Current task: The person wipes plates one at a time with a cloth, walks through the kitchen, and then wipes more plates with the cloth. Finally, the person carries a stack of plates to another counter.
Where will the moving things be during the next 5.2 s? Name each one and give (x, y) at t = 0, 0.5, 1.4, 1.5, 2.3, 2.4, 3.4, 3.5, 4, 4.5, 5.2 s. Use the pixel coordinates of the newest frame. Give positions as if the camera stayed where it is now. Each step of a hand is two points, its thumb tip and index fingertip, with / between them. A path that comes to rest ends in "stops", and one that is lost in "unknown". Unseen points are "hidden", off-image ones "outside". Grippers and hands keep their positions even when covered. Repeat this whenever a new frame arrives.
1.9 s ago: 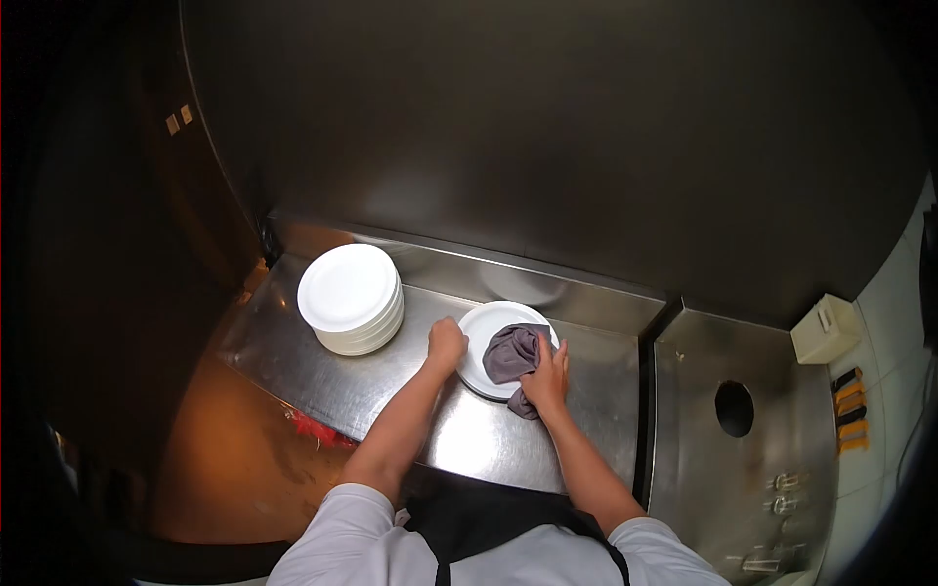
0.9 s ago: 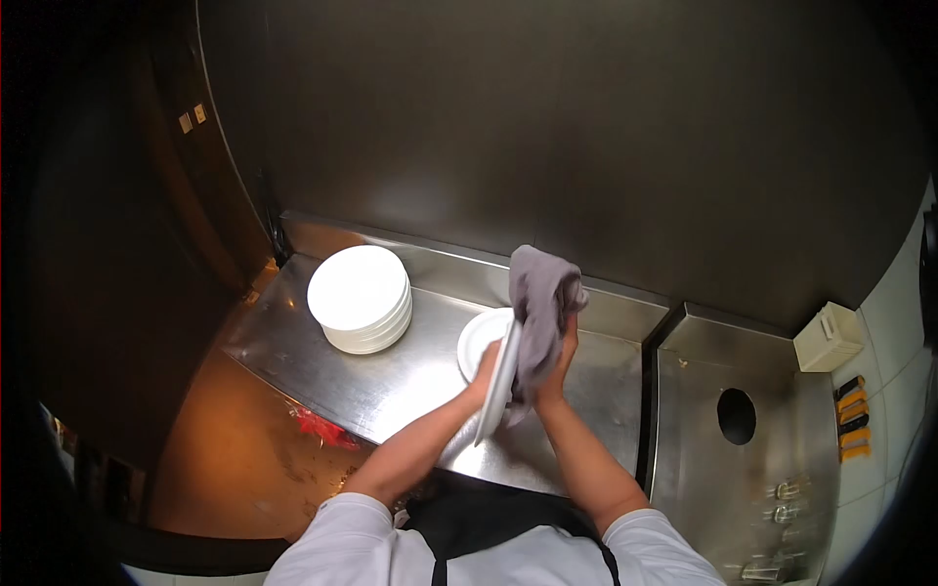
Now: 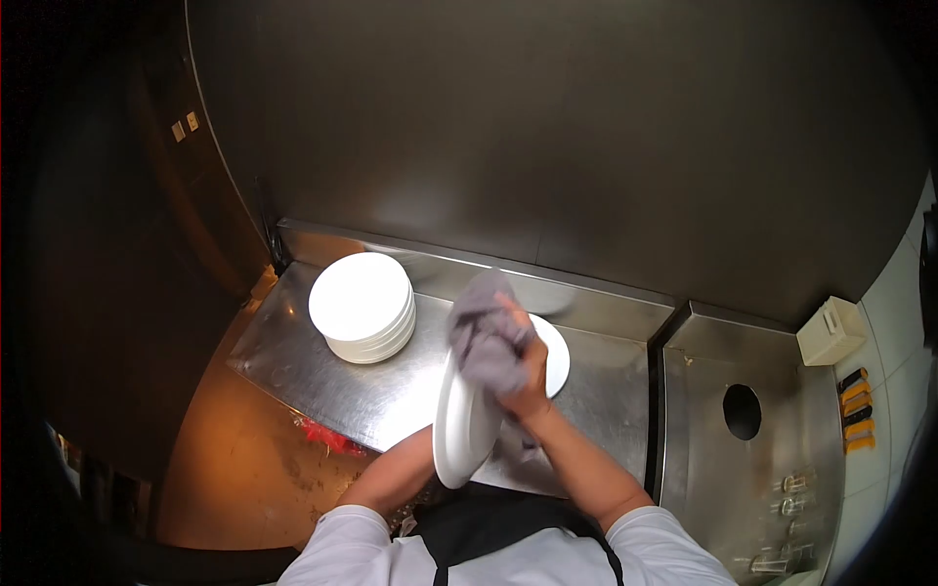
grey cloth: (488, 337) (538, 357) (503, 356) (469, 372) (589, 345) (588, 349) (482, 341) (471, 363) (483, 338) (545, 355) (566, 344)
white plate: (467, 410) (478, 353) (479, 406) (489, 410) (335, 317) (339, 312) (360, 289) stops
white plate: (548, 355) (548, 355) (548, 355) (548, 355) (548, 355) (548, 355) (504, 345) (503, 341) (503, 341) (517, 353) (532, 351)
left hand: (491, 350)/(514, 368) (449, 297)/(434, 311) (449, 404)/(452, 390) (460, 400)/(465, 384) (330, 343)/(319, 332) (334, 338)/(319, 328) (506, 407)/(459, 366) (500, 408)/(471, 378) (506, 407)/(455, 363) (482, 355)/(465, 346) (495, 331)/(477, 334)
right hand: (478, 355)/(488, 314) (530, 356)/(544, 330) (508, 363)/(496, 330) (496, 365)/(467, 335) (586, 334)/(600, 313) (586, 339)/(600, 318) (487, 358)/(485, 319) (483, 376)/(474, 341) (495, 351)/(486, 317) (549, 372)/(562, 333) (571, 357)/(588, 326)

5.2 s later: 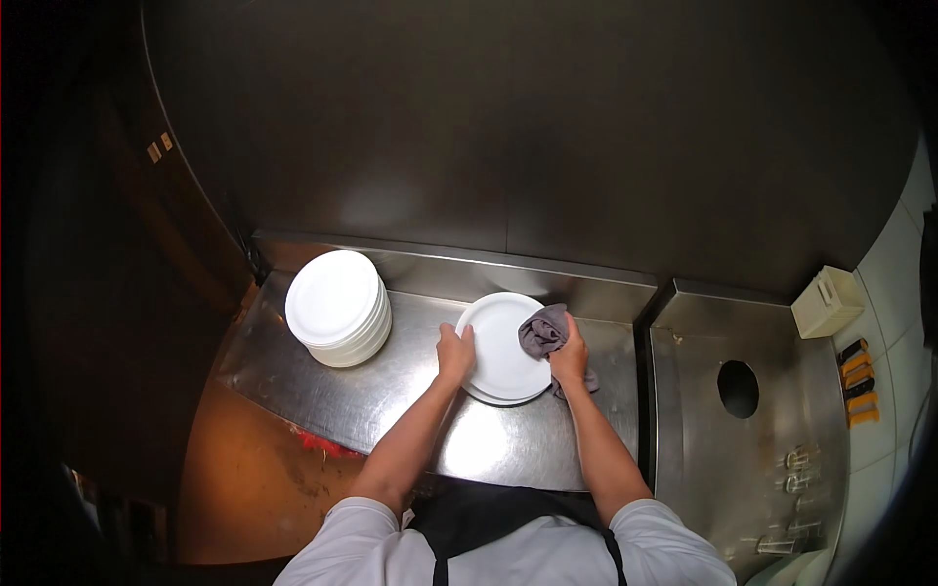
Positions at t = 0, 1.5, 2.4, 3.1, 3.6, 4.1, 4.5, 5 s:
grey cloth: (545, 333) (476, 336) (538, 332) (463, 290) (558, 335) (555, 352) (560, 363) (477, 329)
white plate: (506, 344) (446, 404) (465, 291) (479, 408) (303, 332) (325, 304) (332, 295) (332, 295)
left hand: (470, 325)/(452, 328) (482, 347)/(492, 372) (438, 334)/(413, 307) (442, 396)/(439, 381) (293, 357)/(281, 349) (318, 337)/(296, 331) (369, 344)/(315, 329) (470, 378)/(460, 355)
right hand: (551, 345)/(567, 312) (450, 372)/(459, 315) (518, 329)/(524, 318) (454, 323)/(454, 292) (548, 325)/(548, 319) (543, 346)/(545, 336) (552, 351)/(553, 343) (487, 344)/(494, 309)

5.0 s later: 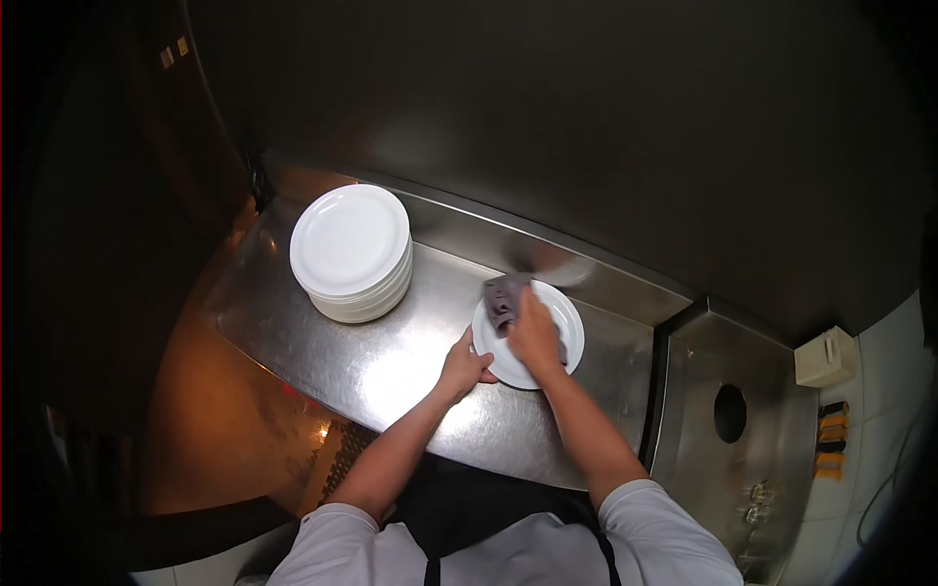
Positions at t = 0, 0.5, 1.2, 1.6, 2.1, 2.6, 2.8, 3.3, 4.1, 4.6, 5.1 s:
grey cloth: (507, 305) (540, 321) (566, 292) (511, 297) (563, 314) (508, 352) (534, 312) (549, 340) (503, 374) (486, 399) (503, 366)
white plate: (528, 334) (522, 332) (522, 334) (529, 335) (525, 334) (530, 331) (528, 332) (532, 335) (476, 332) (459, 358) (466, 355)
left hand: (492, 357)/(483, 329) (487, 354)/(473, 326) (488, 353)/(478, 322) (489, 352)/(483, 325) (487, 352)/(472, 324) (486, 353)/(481, 338) (485, 344)/(484, 334) (493, 336)/(472, 332) (496, 317)/(520, 332) (476, 328)/(500, 347) (458, 277)/(471, 291)
right hand: (514, 323)/(530, 287) (552, 343)/(562, 310) (576, 308)/(601, 280) (508, 319)/(534, 291) (555, 339)/(584, 312) (532, 375)/(528, 347) (553, 335)/(555, 304) (567, 364)/(574, 338) (507, 403)/(553, 338) (473, 419)/(505, 362) (488, 408)/(504, 363)

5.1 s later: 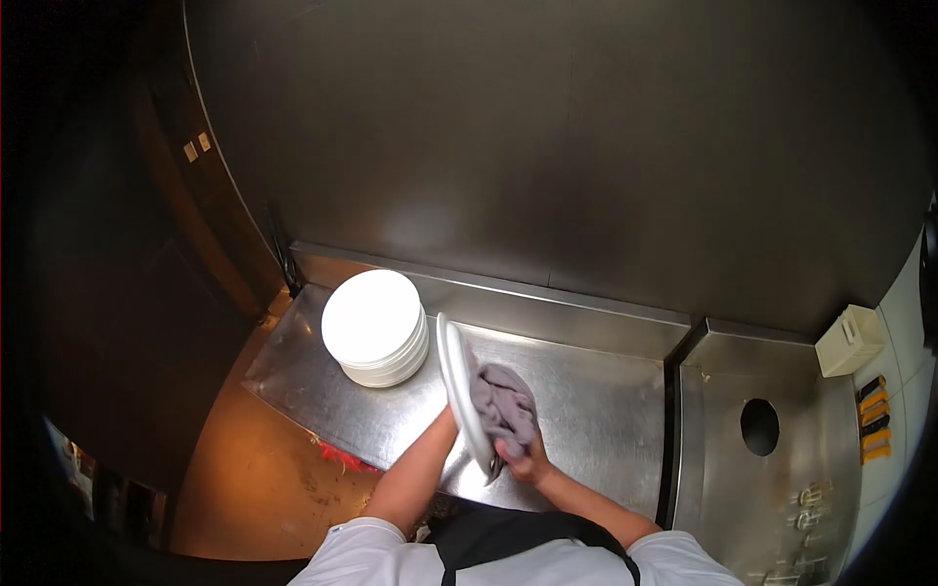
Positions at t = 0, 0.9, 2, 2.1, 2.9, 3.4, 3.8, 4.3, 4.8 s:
grey cloth: (503, 406) (572, 350) (554, 361) (545, 361) (515, 373) (530, 381) stops
white plate: (465, 396) (488, 379) (465, 385) (466, 409) (378, 493) (375, 369) (380, 324) (370, 319) (369, 326)
left hand: (453, 334)/(469, 346) (455, 393)/(457, 376) (433, 410)/(426, 393) (434, 426)/(429, 407) (355, 517)/(353, 504) (296, 409)/(303, 397) (284, 402)/(281, 396) (331, 307)/(325, 300) (343, 300)/(363, 305)
right hand: (485, 437)/(496, 399) (536, 373)/(552, 342) (514, 384)/(526, 353) (510, 391)/(520, 349) (525, 402)/(518, 355) (411, 372)/(416, 350) (409, 333)/(423, 317) (396, 330)/(420, 311) (382, 345)/(403, 322)

